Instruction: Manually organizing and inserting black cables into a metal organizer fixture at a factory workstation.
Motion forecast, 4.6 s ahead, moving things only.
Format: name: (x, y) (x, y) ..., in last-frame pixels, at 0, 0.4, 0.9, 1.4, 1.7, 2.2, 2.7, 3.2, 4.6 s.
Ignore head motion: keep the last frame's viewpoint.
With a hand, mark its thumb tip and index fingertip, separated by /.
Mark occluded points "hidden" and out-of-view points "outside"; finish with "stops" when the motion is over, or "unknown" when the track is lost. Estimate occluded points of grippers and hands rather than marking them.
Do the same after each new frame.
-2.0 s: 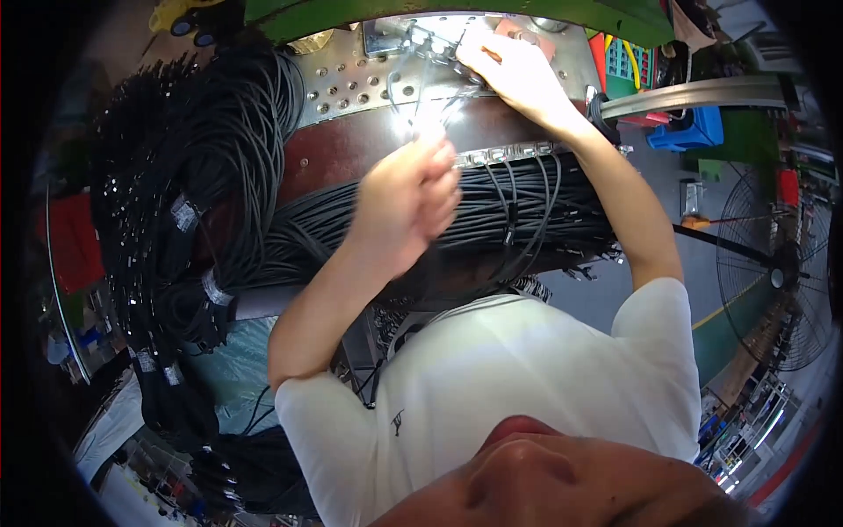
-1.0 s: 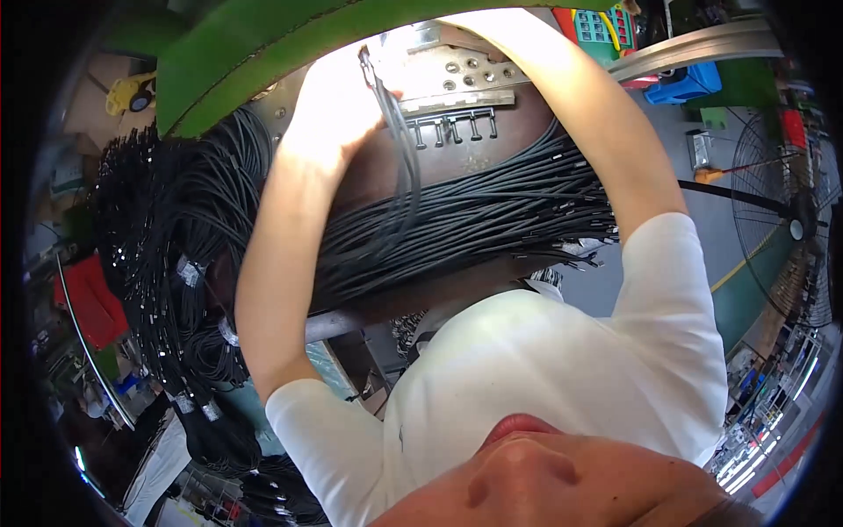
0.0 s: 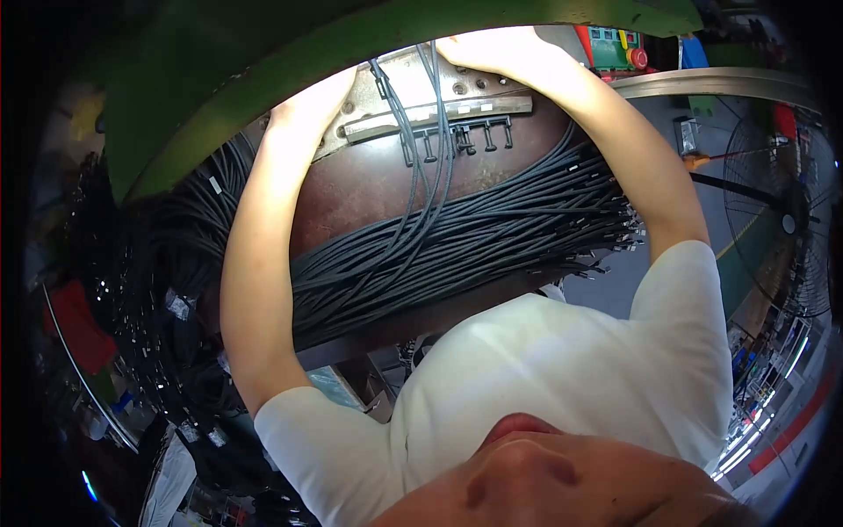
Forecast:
metal fixture bar: (437, 113) (437, 113) (437, 113) (437, 113) (437, 113) (437, 113) (437, 113) (437, 113) (485, 187)
small bunch of black cables: (425, 158) (425, 158) (425, 158) (425, 158) (425, 158) (425, 158) (425, 158) (348, 186) (397, 209)
black plastic runner: (458, 136) (458, 136) (458, 136) (458, 136) (458, 136) (458, 136) (458, 136) (637, 128) hidden
left hand: (345, 43)/(351, 25) (354, 47)/(325, 41) (357, 49)/(313, 33) (381, 337)/(367, 322) (373, 315)/(358, 296) (362, 312)/(353, 297) (551, 289)/(560, 225) (365, 236)/(352, 228) (469, 271)/(489, 255)
right hand: (444, 21)/(435, 9) (463, 16)/(453, 3) (448, 26)/(440, 11) (593, 232)/(597, 207) (585, 229)/(587, 206) (571, 232)/(570, 207) (516, 126)/(516, 85) (640, 128)/(644, 113) (498, 187)/(489, 178)

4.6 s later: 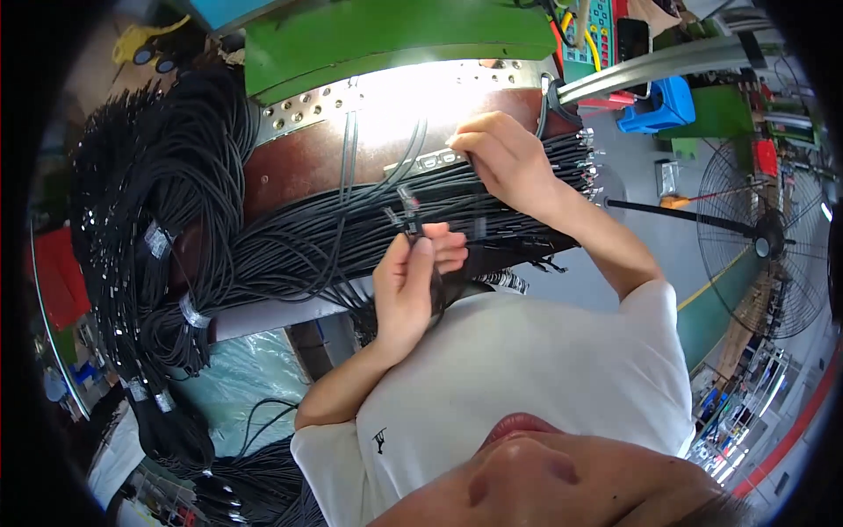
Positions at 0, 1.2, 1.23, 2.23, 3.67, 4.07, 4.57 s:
small bunch of black cables: (371, 178) (371, 178) (371, 178) (371, 178) (387, 147) (371, 148) (149, 256)
small bunch of black cables: (424, 257) (456, 248) (455, 251) (483, 225) stops
left hand: (427, 237)/(448, 227) (441, 204)/(467, 220) (450, 207)/(476, 228) (475, 385)/(509, 373) (437, 57)/(439, 33) (373, 81)/(393, 104) (77, 287)/(95, 302)
right hand: (461, 165)/(452, 152) (466, 172)/(459, 158) (468, 168)/(461, 155) (510, 149)/(505, 142) (460, 23)/(463, 18) (436, 33)/(437, 26) (374, 100)/(373, 94)

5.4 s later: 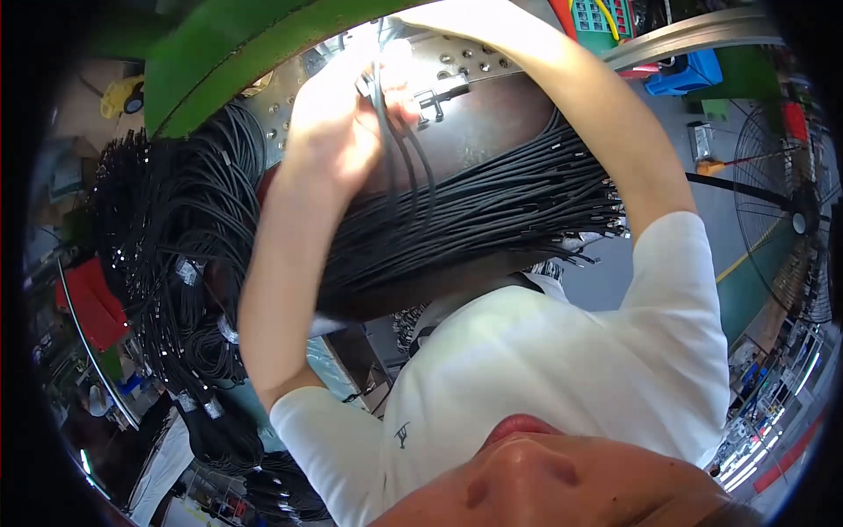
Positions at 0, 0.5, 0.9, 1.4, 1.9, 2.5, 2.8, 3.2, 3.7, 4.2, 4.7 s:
metal fixture bar: (428, 92) (428, 92) (428, 92) (428, 92) (428, 92) (428, 92) (428, 92) (411, 116) (478, 103) (478, 103) (455, 158)
small bunch of black cables: (402, 152) (411, 153) (411, 153) (411, 153) (411, 153) (411, 153) (411, 153) (352, 171) (354, 172) (371, 169) (371, 169)
small bunch of black cables: hidden hidden hidden hidden hidden hidden hidden hidden hidden (559, 205) (447, 245)
black plastic runner: (428, 105) (428, 105) (428, 105) (428, 105) (428, 105) (428, 105) (428, 105) (510, 97) (616, 101) hidden hidden
left hand: (362, 40)/(384, 61) (313, 58)/(321, 34) (331, 49)/(326, 33) (379, 361)/(386, 341) (374, 304)/(359, 287) (398, 324)/(389, 302) (513, 273)/(508, 211) (334, 244)/(319, 212) (349, 255)/(335, 255) (577, 203)/(586, 221) (440, 224)/(469, 217)
right hand: (405, 14)/(384, 5) (405, 32)/(398, 22) (415, 14)/(409, 1) (684, 157)/(687, 137) (575, 231)/(573, 213) (613, 194)/(608, 177) (468, 123)/(459, 89) (450, 89)/(434, 74) (628, 114)/(636, 108) (586, 108)/(569, 92) (477, 160)/(456, 141)

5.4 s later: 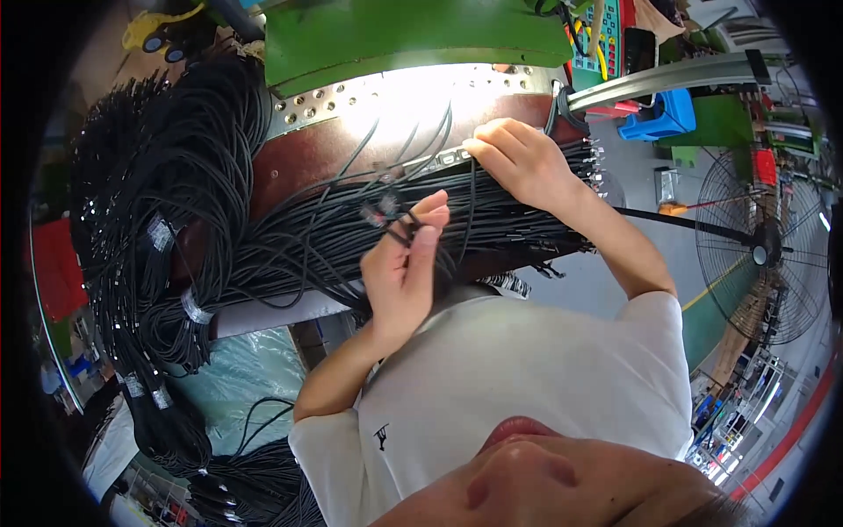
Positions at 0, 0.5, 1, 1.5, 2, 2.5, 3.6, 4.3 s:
metal fixture bar: (461, 154) (459, 154) (459, 154) (471, 147) (473, 151) (469, 150) (481, 149) (481, 149)
small bunch of black cables: (375, 158) (375, 158) (375, 158) (375, 158) (375, 158) (375, 158) (375, 158) (254, 190)
small bunch of black cables: (428, 250) (441, 246) (444, 246) (458, 246) (472, 239) (484, 228) (496, 222) (496, 222)
left hand: (425, 224)/(440, 210) (433, 213)/(466, 227) (437, 217)/(469, 229) (449, 207)/(477, 213) (476, 204)/(506, 223) (483, 204)/(508, 229) (371, 72)/(367, 57) (244, 162)/(251, 181)
right hand: (483, 165)/(475, 150) (471, 177)/(464, 169) (457, 167)/(460, 158) (490, 164)/(489, 149) (479, 171)/(474, 156) (503, 152)/(500, 140) (469, 45)/(469, 35) (390, 128)/(393, 94)

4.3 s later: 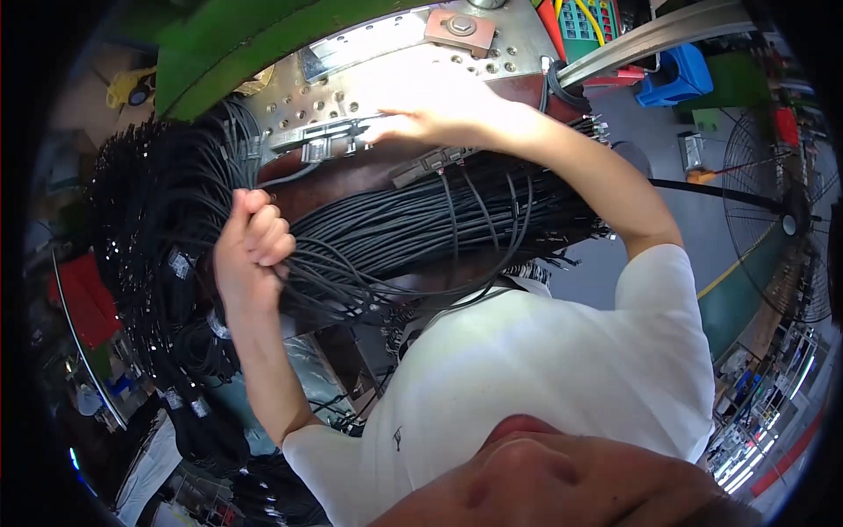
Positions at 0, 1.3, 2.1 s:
metal fixture bar: (323, 134) (413, 97) (413, 97)
small bunch of black cables: (487, 224) (388, 155) (420, 144)
black plastic runner: (329, 148) (413, 115) (413, 115)
left hand: (241, 192)/(248, 210) (346, 38)/(352, 49) (354, 50)/(344, 34)
right hand: (375, 137)/(375, 101) (412, 23)/(395, 8) (425, 52)/(411, 47)

